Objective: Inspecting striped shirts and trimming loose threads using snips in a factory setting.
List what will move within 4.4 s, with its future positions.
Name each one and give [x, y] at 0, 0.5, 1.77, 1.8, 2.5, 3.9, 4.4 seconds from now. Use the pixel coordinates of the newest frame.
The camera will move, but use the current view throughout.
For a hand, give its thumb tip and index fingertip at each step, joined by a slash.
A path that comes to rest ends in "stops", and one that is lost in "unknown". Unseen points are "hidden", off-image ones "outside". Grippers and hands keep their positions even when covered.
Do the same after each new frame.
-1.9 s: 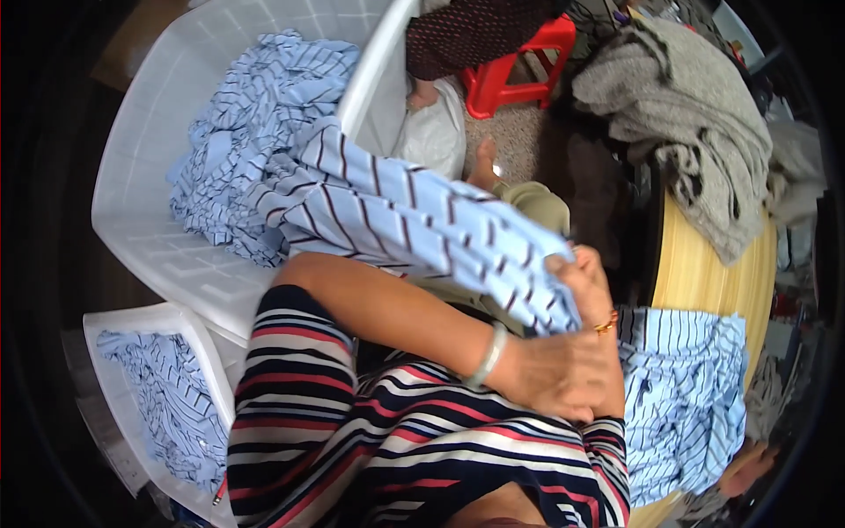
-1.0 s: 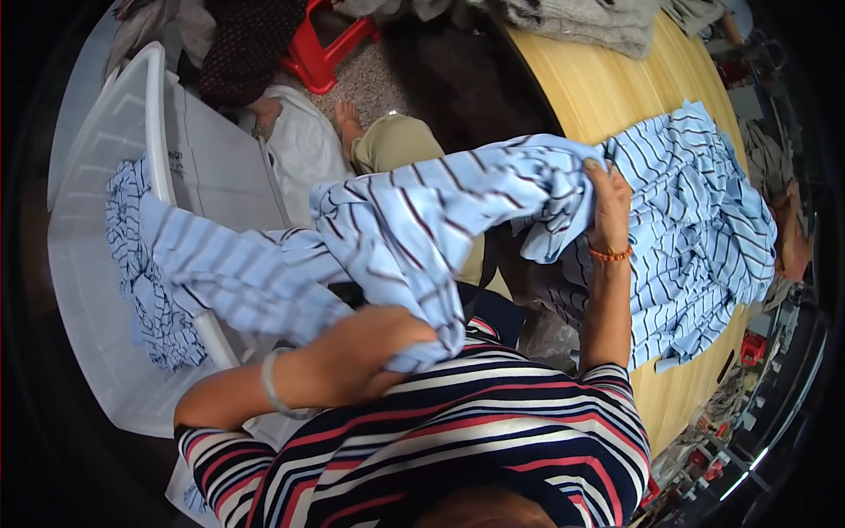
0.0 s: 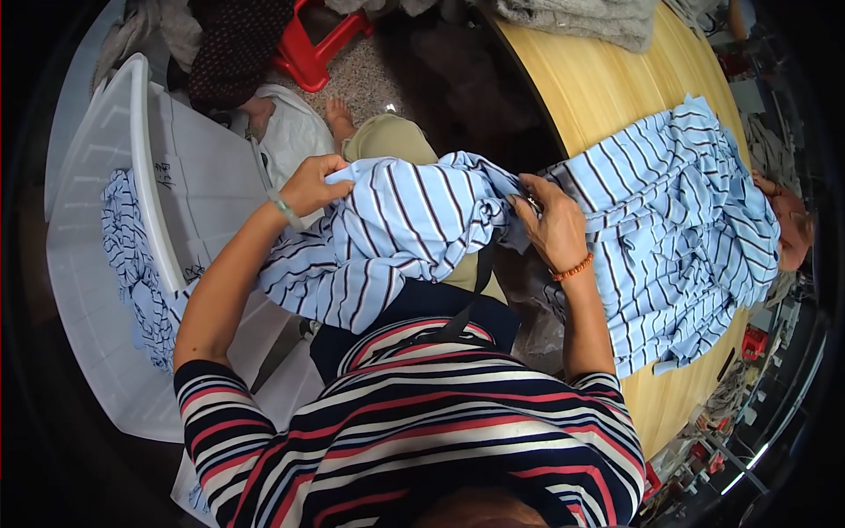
light blue striped shirt: [389, 231] [381, 233] [393, 246] stops
small black thread snips: [528, 201] [489, 217] [439, 217] [438, 216] [414, 215] [431, 211] [426, 214]
left hand: [356, 186]/[353, 180] [399, 259]/[399, 247] [397, 221]/[395, 209] [396, 216]/[395, 205] [389, 222]/[397, 210] [392, 224]/[399, 213] [379, 220]/[384, 213]
right hand: [518, 199]/[528, 179] [483, 228]/[483, 207] [431, 230]/[433, 199] [431, 230]/[433, 198] [420, 228]/[411, 200] [430, 220]/[423, 198] [416, 227]/[409, 206]

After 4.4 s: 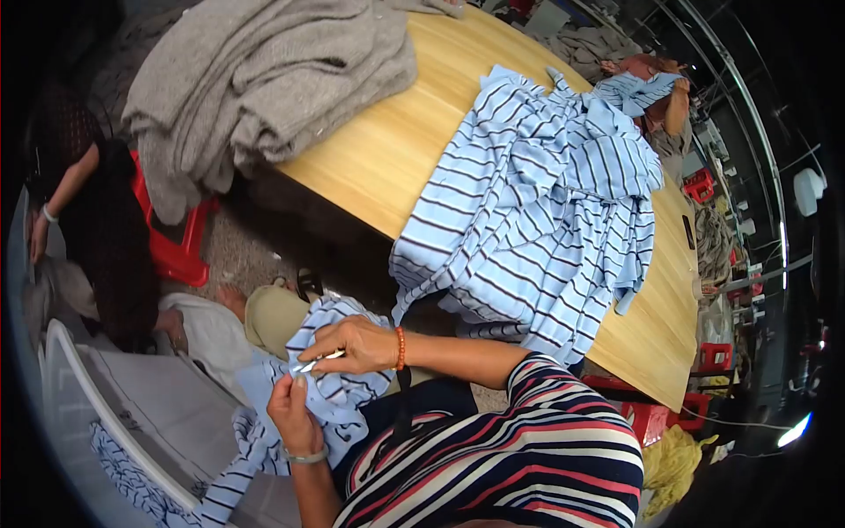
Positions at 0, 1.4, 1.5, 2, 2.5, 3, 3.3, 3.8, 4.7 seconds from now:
light blue striped shirt: [327, 393] [328, 403] [327, 393] [327, 386] [319, 359] [317, 368] stops
small black thread snips: [323, 358] [326, 353] [322, 354] [306, 344] [329, 286] [318, 323] stops
left hand: [298, 380]/[300, 372] [302, 378]/[303, 371] [299, 376]/[300, 368] [314, 386]/[312, 378] [313, 348]/[311, 327] [295, 342]/[299, 326] stops
right hand: [322, 372]/[308, 360] [323, 365]/[308, 356] [321, 368]/[308, 359] [308, 359]/[314, 346] [311, 298]/[319, 296] [327, 332]/[304, 310] [323, 333]/[302, 317] stops

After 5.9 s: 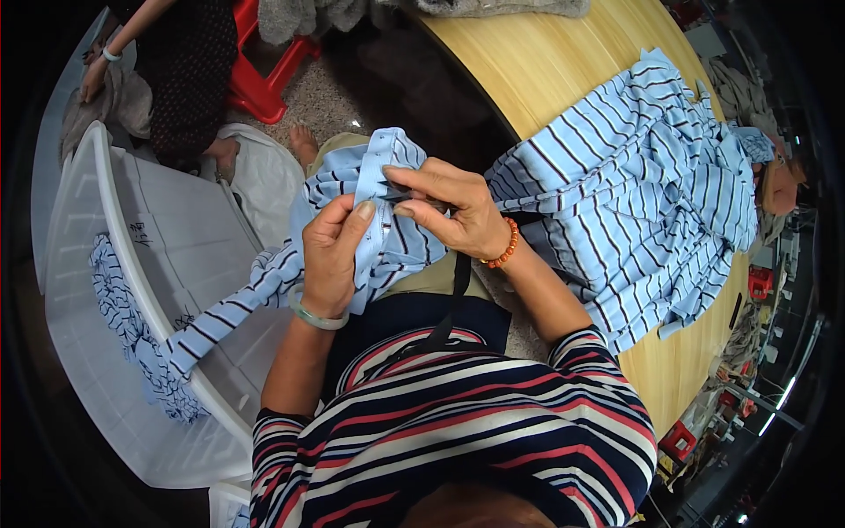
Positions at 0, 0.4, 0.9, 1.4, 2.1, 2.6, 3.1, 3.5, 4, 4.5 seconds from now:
light blue striped shirt: [370, 231] [371, 232] [374, 233] [370, 220] [373, 235] [374, 236] [374, 191] [379, 223] [377, 217] [371, 230]
small black thread snips: [401, 194] [396, 197] [403, 193] [416, 182] [404, 200] [400, 203] [412, 208] [437, 171] [432, 158] [396, 194]
right hand: [405, 211]/[392, 171] [404, 210]/[392, 181] [408, 207]/[395, 178] [394, 198]/[401, 192] [413, 215]/[394, 179] [410, 217]/[391, 191] [397, 231]/[386, 200] [412, 182]/[425, 186] [416, 168]/[417, 154] [407, 205]/[391, 174]

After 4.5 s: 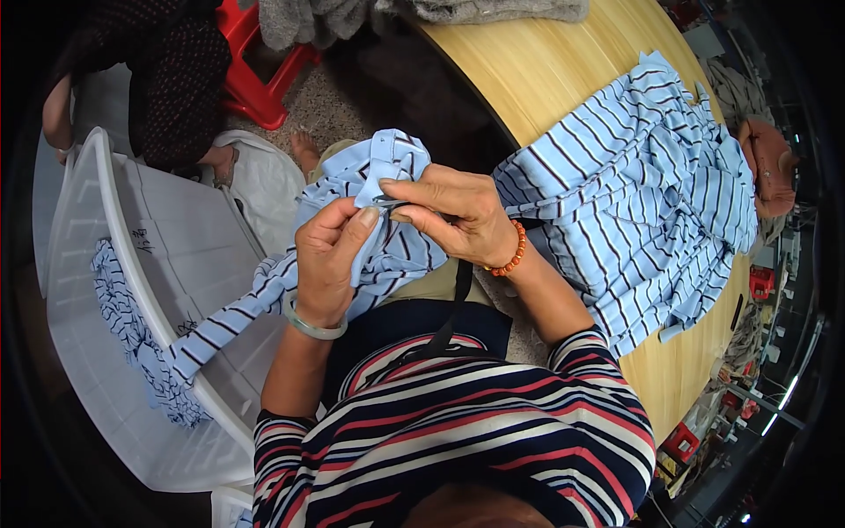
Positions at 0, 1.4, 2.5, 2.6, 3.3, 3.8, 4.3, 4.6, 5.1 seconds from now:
light blue striped shirt: [372, 238] [361, 228] [743, 129] [752, 132] [653, 168] stops
light blue striped shirt: hidden hidden hidden hidden [149, 309] [180, 320] [205, 326] [229, 318] [313, 288]
small black thread snips: [396, 203] [426, 195] hidden [814, 194] [555, 96] [447, 107] [280, 207] [326, 253] [548, 126]
left hand: [370, 213]/[379, 204] [322, 203]/[337, 192] [321, 174]/[331, 165] [328, 167]/[338, 158] [149, 301]/[136, 307] [165, 309]/[168, 314] [400, 338]/[395, 325] [497, 346]/[490, 327] [278, 312]/[262, 281]
right hand: [408, 214]/[391, 183] [402, 227]/[409, 151] unknown

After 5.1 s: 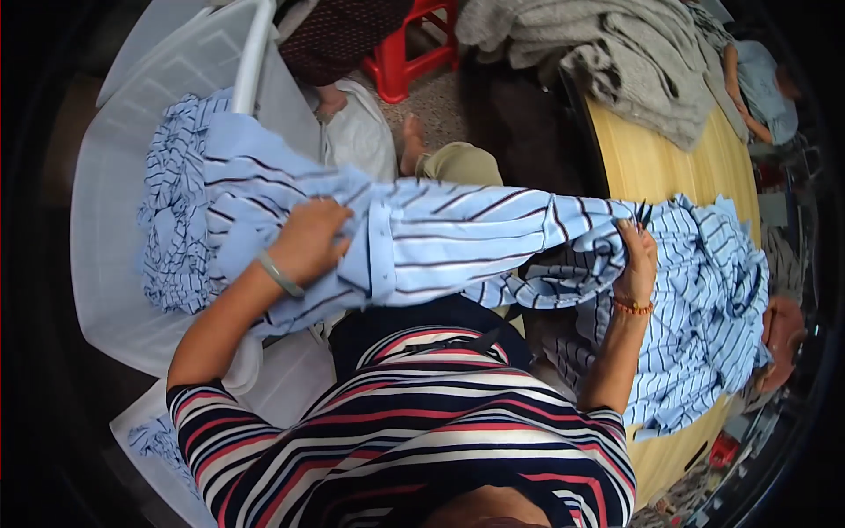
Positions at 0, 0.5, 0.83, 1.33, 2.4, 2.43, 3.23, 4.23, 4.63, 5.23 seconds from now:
light blue striped shirt: [403, 244] [482, 238] [416, 225] [386, 236] [397, 235] [397, 234] [402, 256] [384, 230] [381, 218] [372, 211]
small black thread snips: [642, 216] [693, 247] [560, 238] [522, 268] [518, 189] [520, 188] [538, 266] [524, 219] [498, 181] [513, 175]
left hand: [351, 249]/[352, 214] [507, 210]/[525, 200] [498, 288]/[510, 261] [480, 290]/[495, 255] [483, 263]/[482, 244] [482, 262]/[482, 243] [502, 312]/[511, 304] [512, 286]/[516, 275] [524, 271]/[496, 258] [499, 244]/[485, 258]
right hand: [623, 225]/[621, 229] [677, 238]/[674, 223] [558, 251]/[568, 228] [505, 268]/[509, 249] [508, 189]/[502, 192] [509, 189]/[503, 190] [531, 262]/[539, 255] [512, 215]/[513, 215] [489, 185]/[487, 183] [505, 182]/[502, 179]

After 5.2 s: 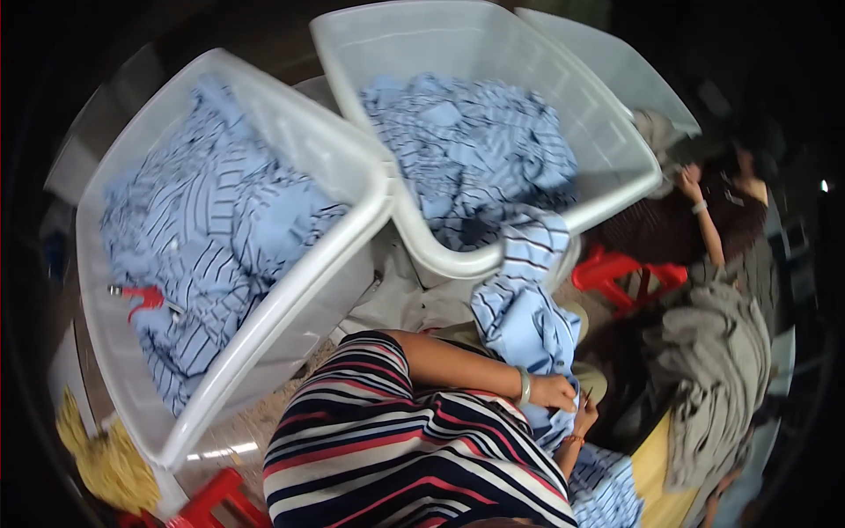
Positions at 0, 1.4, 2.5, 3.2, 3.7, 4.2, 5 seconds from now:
light blue striped shirt: [528, 310] [559, 326] [560, 327] [561, 329] [566, 333] [566, 332] [567, 320]
left hand: [573, 411]/[554, 408] [568, 378]/[565, 383] [569, 375]/[569, 381] [562, 382]/[572, 381] [561, 381]/[576, 379] [557, 378]/[574, 377] [574, 375]/[594, 352]
right hand: [579, 395]/[578, 392] [568, 397]/[583, 381] [576, 397]/[590, 381] stops

